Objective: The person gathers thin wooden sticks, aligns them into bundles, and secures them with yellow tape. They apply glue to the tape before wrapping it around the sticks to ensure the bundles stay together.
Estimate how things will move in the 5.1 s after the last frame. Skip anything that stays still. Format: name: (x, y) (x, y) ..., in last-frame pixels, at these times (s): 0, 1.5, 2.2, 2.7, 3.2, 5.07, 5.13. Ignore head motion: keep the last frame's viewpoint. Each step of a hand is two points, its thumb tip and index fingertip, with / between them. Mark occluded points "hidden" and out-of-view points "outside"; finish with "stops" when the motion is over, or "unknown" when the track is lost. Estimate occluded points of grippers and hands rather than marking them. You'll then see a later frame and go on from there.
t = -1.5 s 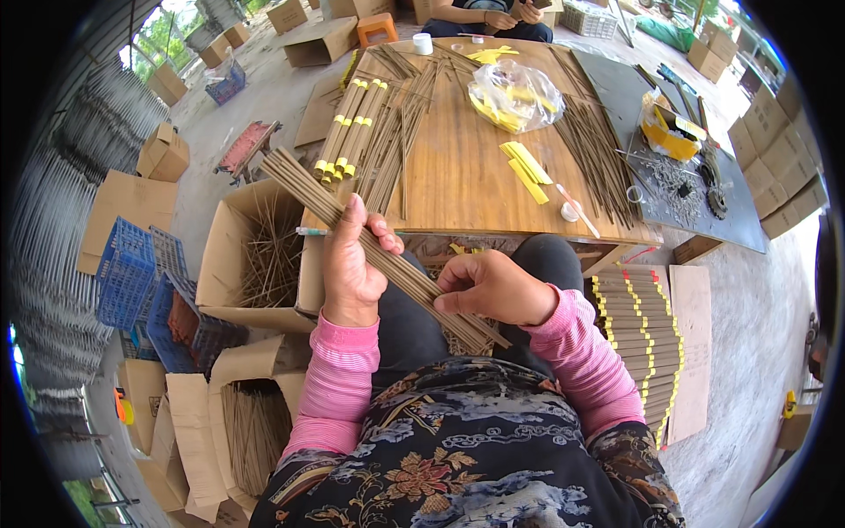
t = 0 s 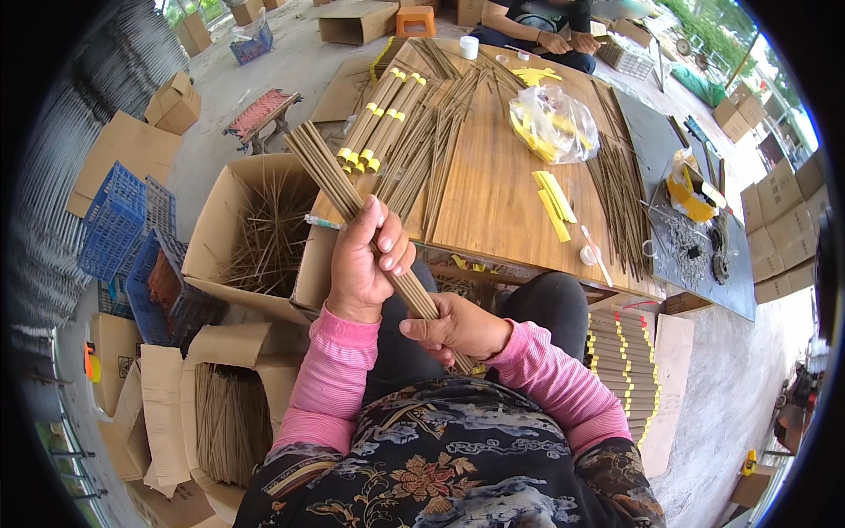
bundle of thin wooden sticks: (379, 247) (373, 238) (354, 256) (328, 236) (341, 228) (376, 241) (378, 242)
single thin wooden stick: hidden hidden (448, 324) (495, 211) (452, 179) (493, 202) (493, 202)
left hand: (363, 197)/(375, 225) (398, 221)/(410, 244) (318, 196)/(335, 225) (299, 195)/(312, 222) (326, 195)/(341, 222) (406, 228)/(418, 259) (401, 225)/(415, 264)
right hand: (409, 325)/(415, 330) (439, 320)/(457, 309) (481, 351)/(485, 339) (511, 264)/(517, 268) (445, 196)/(454, 207) (428, 314)/(447, 309) (428, 312)/(445, 307)

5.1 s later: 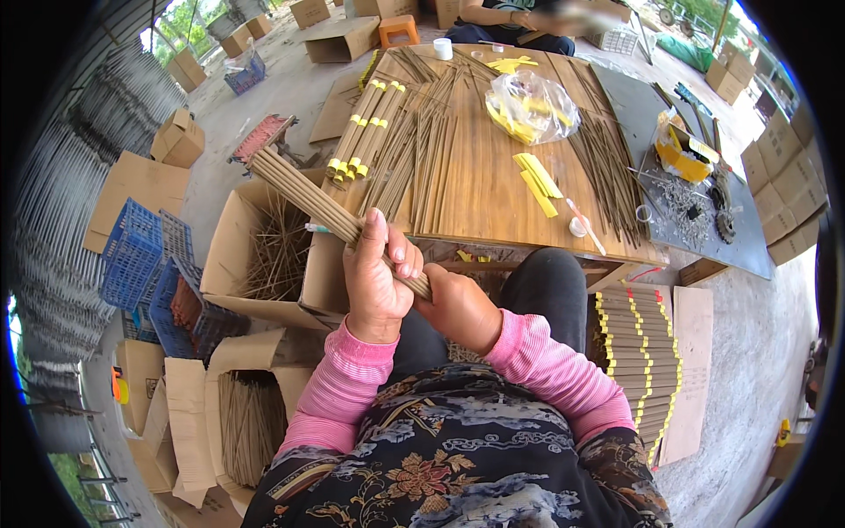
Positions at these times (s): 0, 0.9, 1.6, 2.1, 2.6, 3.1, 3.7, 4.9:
bundle of thin wooden sticks: (354, 231) (339, 211) (334, 208) (336, 209) (343, 209) (342, 208) (342, 207) (463, 155)
single thin wooden stick: hidden hidden (458, 175) (446, 165) (339, 178) hidden hidden hidden
left hand: (366, 211)/(384, 244) (317, 182)/(330, 197) (318, 183)/(332, 203) (320, 181)/(337, 200) (327, 183)/(358, 189) (328, 184)/(346, 194) (333, 179)/(340, 203) (503, 162)/(491, 177)
right hand: (412, 293)/(428, 287) (438, 206)/(452, 210) (452, 194)/(464, 201) (446, 182)/(450, 188) (385, 229)/(384, 214) (380, 240)/(372, 225) (413, 223)/(413, 213) (458, 236)/(457, 223)

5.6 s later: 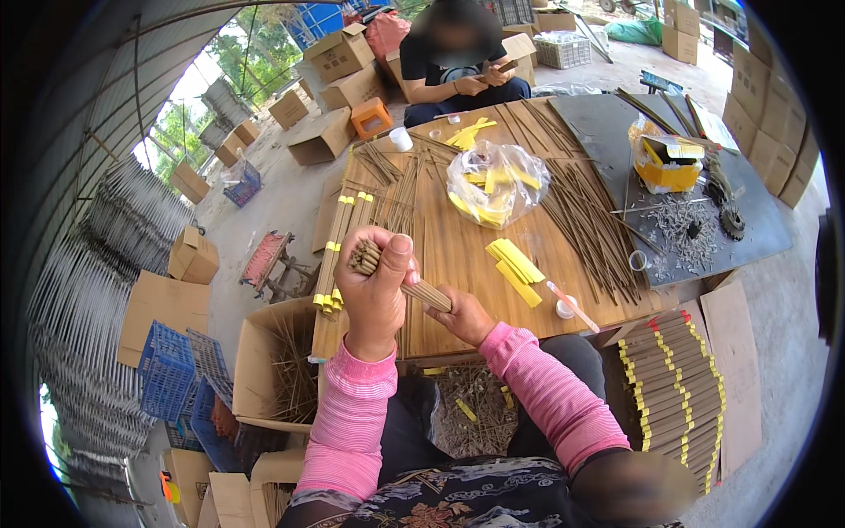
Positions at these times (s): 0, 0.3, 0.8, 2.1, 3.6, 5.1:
bundle of thin wooden sticks: (403, 281) (401, 275) (407, 270) (384, 274) (371, 288) (349, 338)
left hand: (395, 239)/(391, 248) (367, 220)/(384, 226) (371, 210)/(386, 206) (365, 223)/(373, 252) (388, 266)/(395, 266) (376, 342)/(384, 333)
right hand: (426, 311)/(435, 306) (427, 308)/(435, 304) (424, 305)/(431, 300) (415, 331)/(421, 327) (408, 358)/(422, 358) (432, 434)/(436, 410)

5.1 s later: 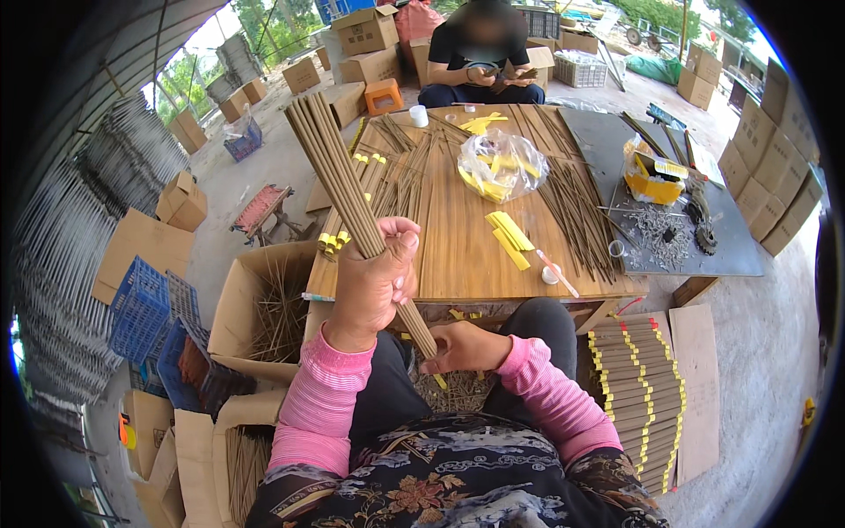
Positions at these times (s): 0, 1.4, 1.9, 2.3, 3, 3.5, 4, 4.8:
bundle of thin wooden sticks: (374, 248) (501, 285) (501, 283) (502, 285) (496, 297) (469, 329) (459, 328) (420, 317)
left hand: (414, 236)/(417, 236) (479, 343)/(472, 329) (482, 348)/(478, 330) (472, 349)/(469, 332) (467, 356)/(460, 334) (432, 367)/(449, 380) (425, 361)/(441, 385) (401, 337)/(420, 355)
right hand: (426, 361)/(430, 342) (492, 255)/(493, 277) (485, 269)/(485, 285) (480, 268)/(486, 289) (479, 275)/(481, 294) (460, 292)/(463, 317) (450, 292)/(451, 313) (480, 278)/(501, 261)

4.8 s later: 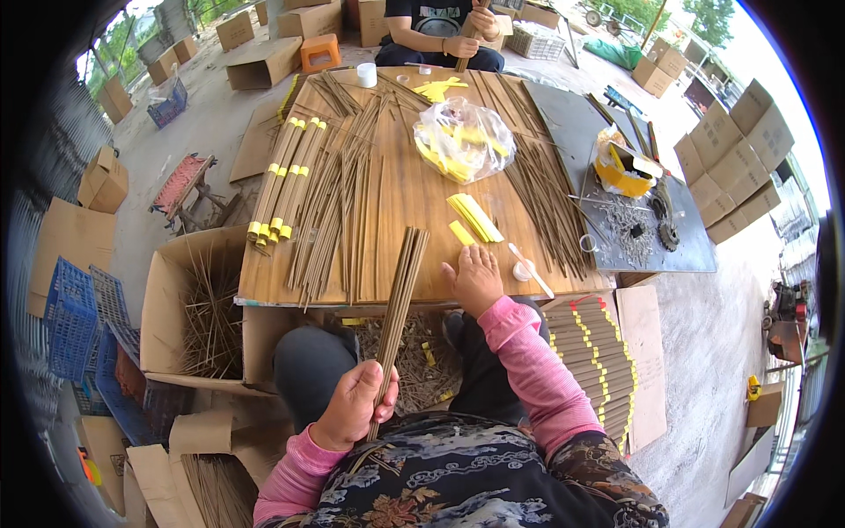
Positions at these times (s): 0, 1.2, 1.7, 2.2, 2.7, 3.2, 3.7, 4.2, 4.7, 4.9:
bundle of thin wooden sticks: (391, 337) (378, 341) (383, 359) (389, 363) (403, 370) (404, 368) (406, 370) (406, 368) (425, 377) (437, 384)
yellow paper tape strip: (465, 238) (428, 289) (407, 393) (412, 401) (390, 406) (392, 399) (395, 400) (410, 397) (392, 398) (401, 405)
left hand: (373, 364)/(395, 379) (362, 371)/(389, 376) (367, 383)/(393, 387) (376, 389)/(396, 401) (389, 398)/(408, 386) (378, 393)/(415, 392) (389, 396)/(416, 396) (391, 397)/(412, 388) (410, 408)/(419, 377) (419, 416)/(427, 378)
right hand: (442, 270)/(464, 250) (450, 295)/(448, 295) (430, 395)/(428, 383) (422, 406)/(418, 398) (401, 408)/(410, 416) (402, 402)/(414, 409) (405, 405)/(413, 416) (408, 397)/(432, 382) (426, 411)/(416, 409) (436, 418)/(423, 415)

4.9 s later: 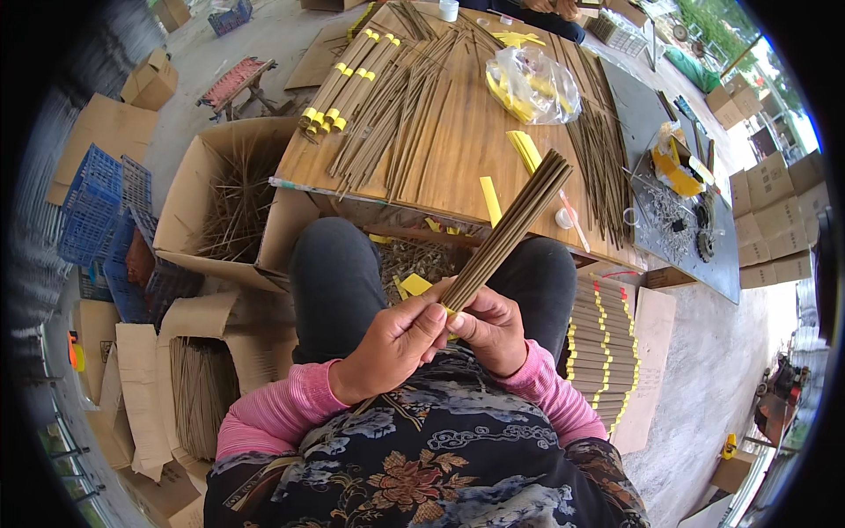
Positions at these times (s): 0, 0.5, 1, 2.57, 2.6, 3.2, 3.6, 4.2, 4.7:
bundle of thin wooden sticks: (466, 284) (481, 296) (485, 295) (471, 260) (470, 260) (466, 264) (465, 267) (465, 261) (478, 223)
yellow paper tape strip: (425, 293) (425, 310) (430, 314) (442, 315) (442, 316) (444, 295) (434, 310) (437, 309) (460, 275)
left hand: (440, 313)/(456, 279) (441, 319)/(434, 262) (446, 315)/(481, 308) (437, 312)/(448, 268) (436, 310)/(448, 266) (442, 314)/(447, 264) (441, 332)/(448, 275) (430, 310)/(460, 290) (451, 262)/(464, 264)
right hand: (457, 320)/(443, 315) (457, 339)/(448, 326) (460, 341)/(440, 311) (449, 286)/(447, 265) (448, 287)/(446, 263) (448, 304)/(449, 266) (447, 324)/(447, 274) (452, 328)/(474, 265) (490, 242)/(494, 232)

